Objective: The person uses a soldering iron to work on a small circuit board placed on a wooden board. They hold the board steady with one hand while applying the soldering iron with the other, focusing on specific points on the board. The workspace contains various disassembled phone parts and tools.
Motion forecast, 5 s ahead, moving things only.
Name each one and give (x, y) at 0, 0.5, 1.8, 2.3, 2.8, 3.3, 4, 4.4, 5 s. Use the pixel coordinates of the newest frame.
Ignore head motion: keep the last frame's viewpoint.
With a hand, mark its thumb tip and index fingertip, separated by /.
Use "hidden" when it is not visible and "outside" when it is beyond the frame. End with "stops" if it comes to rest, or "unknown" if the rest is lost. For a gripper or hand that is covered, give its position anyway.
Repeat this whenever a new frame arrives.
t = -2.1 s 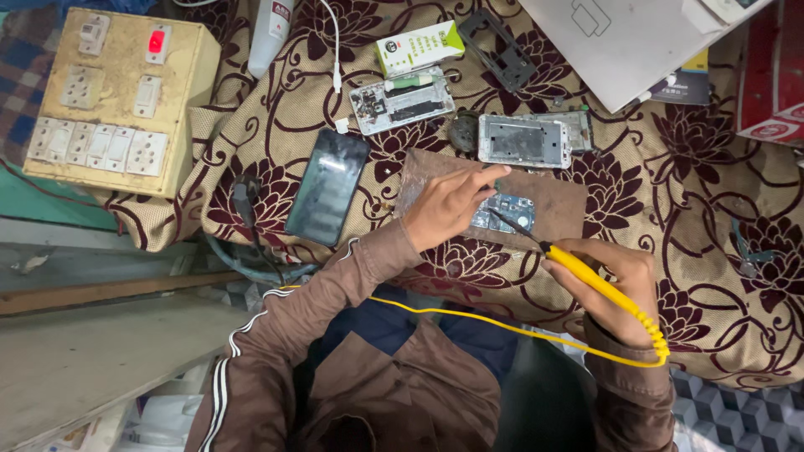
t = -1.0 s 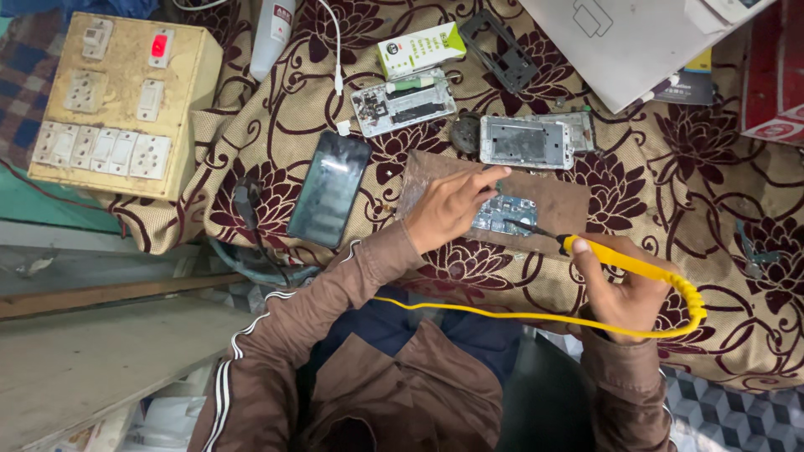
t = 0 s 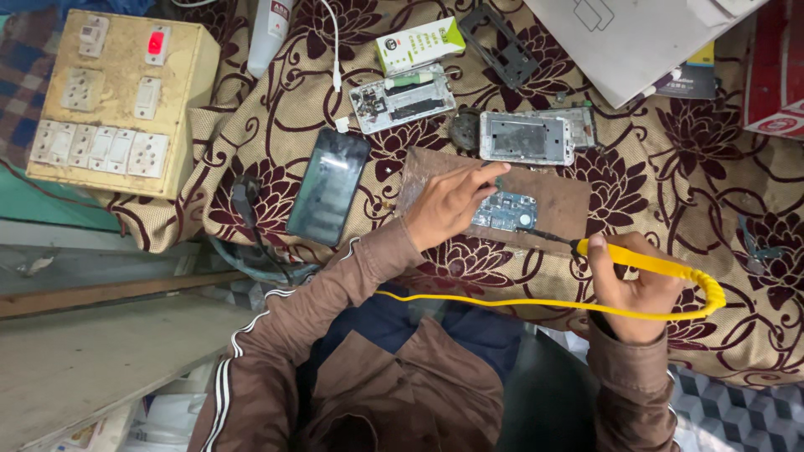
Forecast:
yellow-handled soldering iron: (605, 251) (606, 266) (608, 265) (607, 268) (604, 270) (603, 275) (608, 269) (604, 274) (607, 267)
right hand: (595, 238)/(600, 249) (587, 255)/(593, 256) (597, 251)/(607, 267) (592, 255)/(600, 266) (587, 258)/(595, 268) (584, 273)/(594, 267) (590, 271)/(590, 271) (587, 267)/(595, 274) (600, 258)/(597, 276)

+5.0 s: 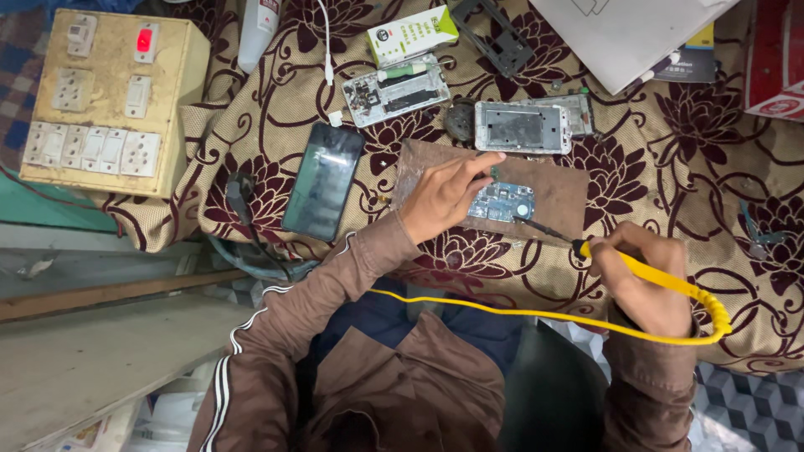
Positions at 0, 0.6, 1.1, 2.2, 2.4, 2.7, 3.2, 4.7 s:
right hand: (599, 247)/(597, 265) (588, 253)/(590, 261) (595, 257)/(597, 252) (592, 247)/(600, 261) (589, 261)/(594, 255) (586, 251)/(597, 260) stops

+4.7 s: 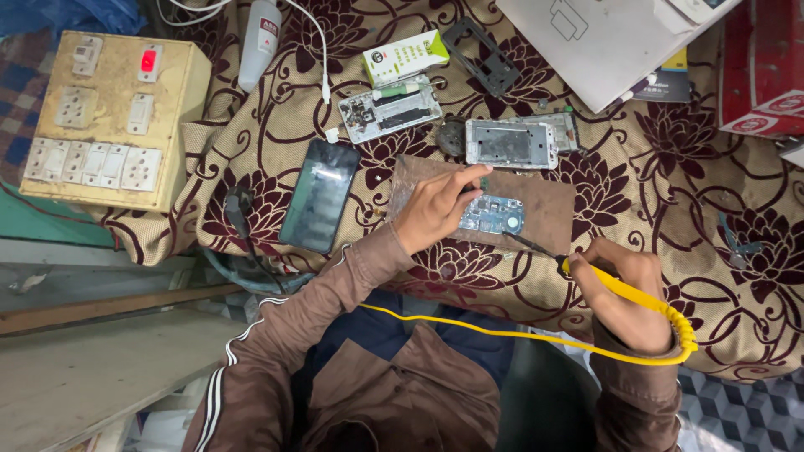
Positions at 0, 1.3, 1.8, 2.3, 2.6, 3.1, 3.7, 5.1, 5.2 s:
right hand: (574, 264)/(584, 274) (569, 281)/(571, 271) (579, 283)/(576, 259) (571, 280)/(569, 271) (568, 278)/(569, 275) (579, 270)/(579, 266) (566, 277)/(568, 267) stops

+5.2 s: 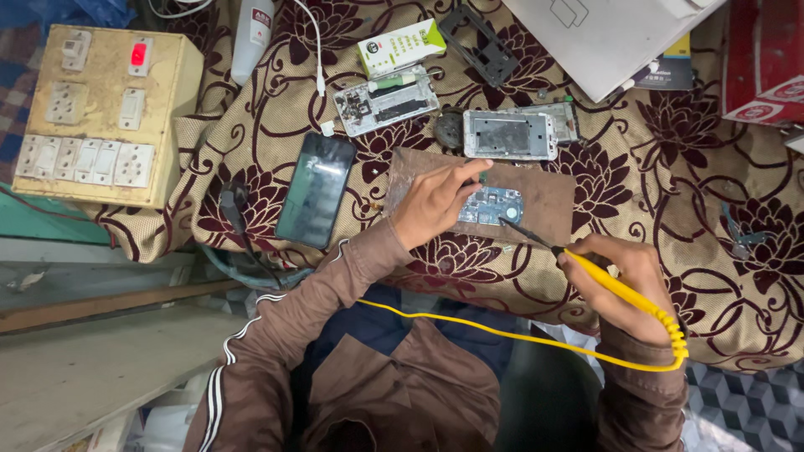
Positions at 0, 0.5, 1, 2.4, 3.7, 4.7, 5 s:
yellow-handled soldering iron: (583, 264) (588, 256) (588, 260) (606, 260) stops
right hand: (567, 266)/(569, 256) (572, 246)/(581, 261) (571, 252)/(575, 257) (588, 256)/(594, 257) (582, 261)/(586, 264) (586, 262)/(589, 263) (585, 264)/(586, 270)

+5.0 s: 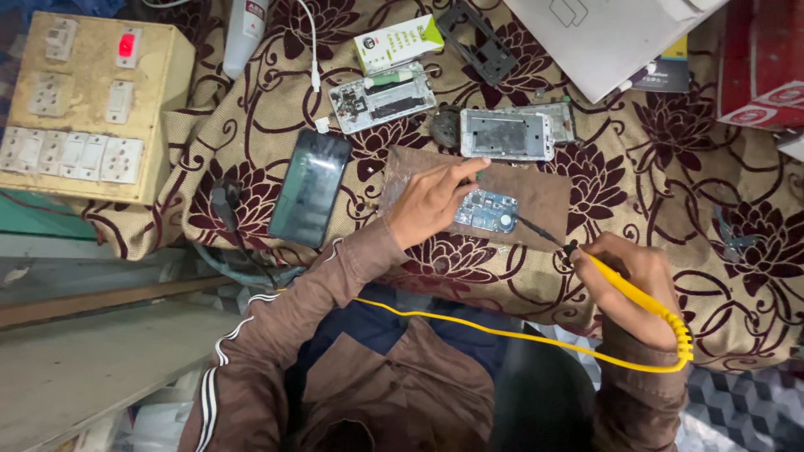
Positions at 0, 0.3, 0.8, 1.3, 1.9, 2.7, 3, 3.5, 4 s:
right hand: (579, 265)/(580, 271) (579, 265)/(582, 263) (578, 263)/(581, 263) (578, 262)/(583, 262) (579, 261)/(581, 262) (581, 260)/(581, 262) (581, 258)/(581, 262) (581, 265)/(583, 264) (587, 261)/(594, 262)

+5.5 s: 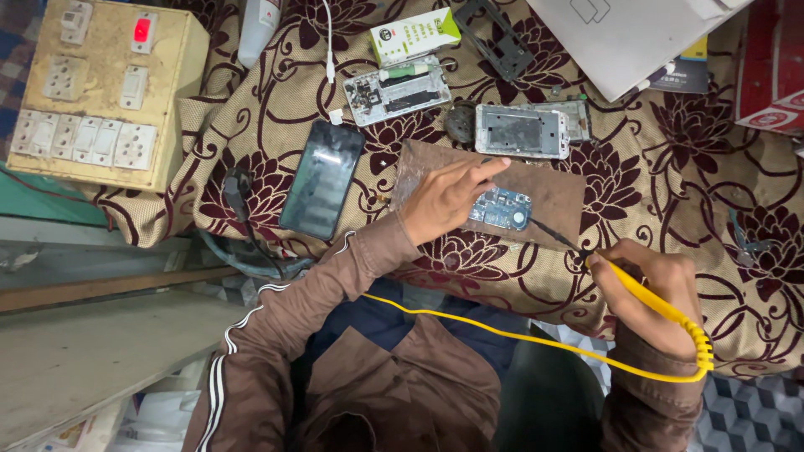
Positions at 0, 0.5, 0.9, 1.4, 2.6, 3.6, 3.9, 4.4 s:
right hand: (595, 265)/(604, 274) (601, 274)/(593, 263) (597, 262)/(600, 268) (599, 267)/(599, 268) (588, 259)/(596, 265) (585, 273)/(587, 260) (586, 278)/(586, 263) (583, 275)/(592, 258)

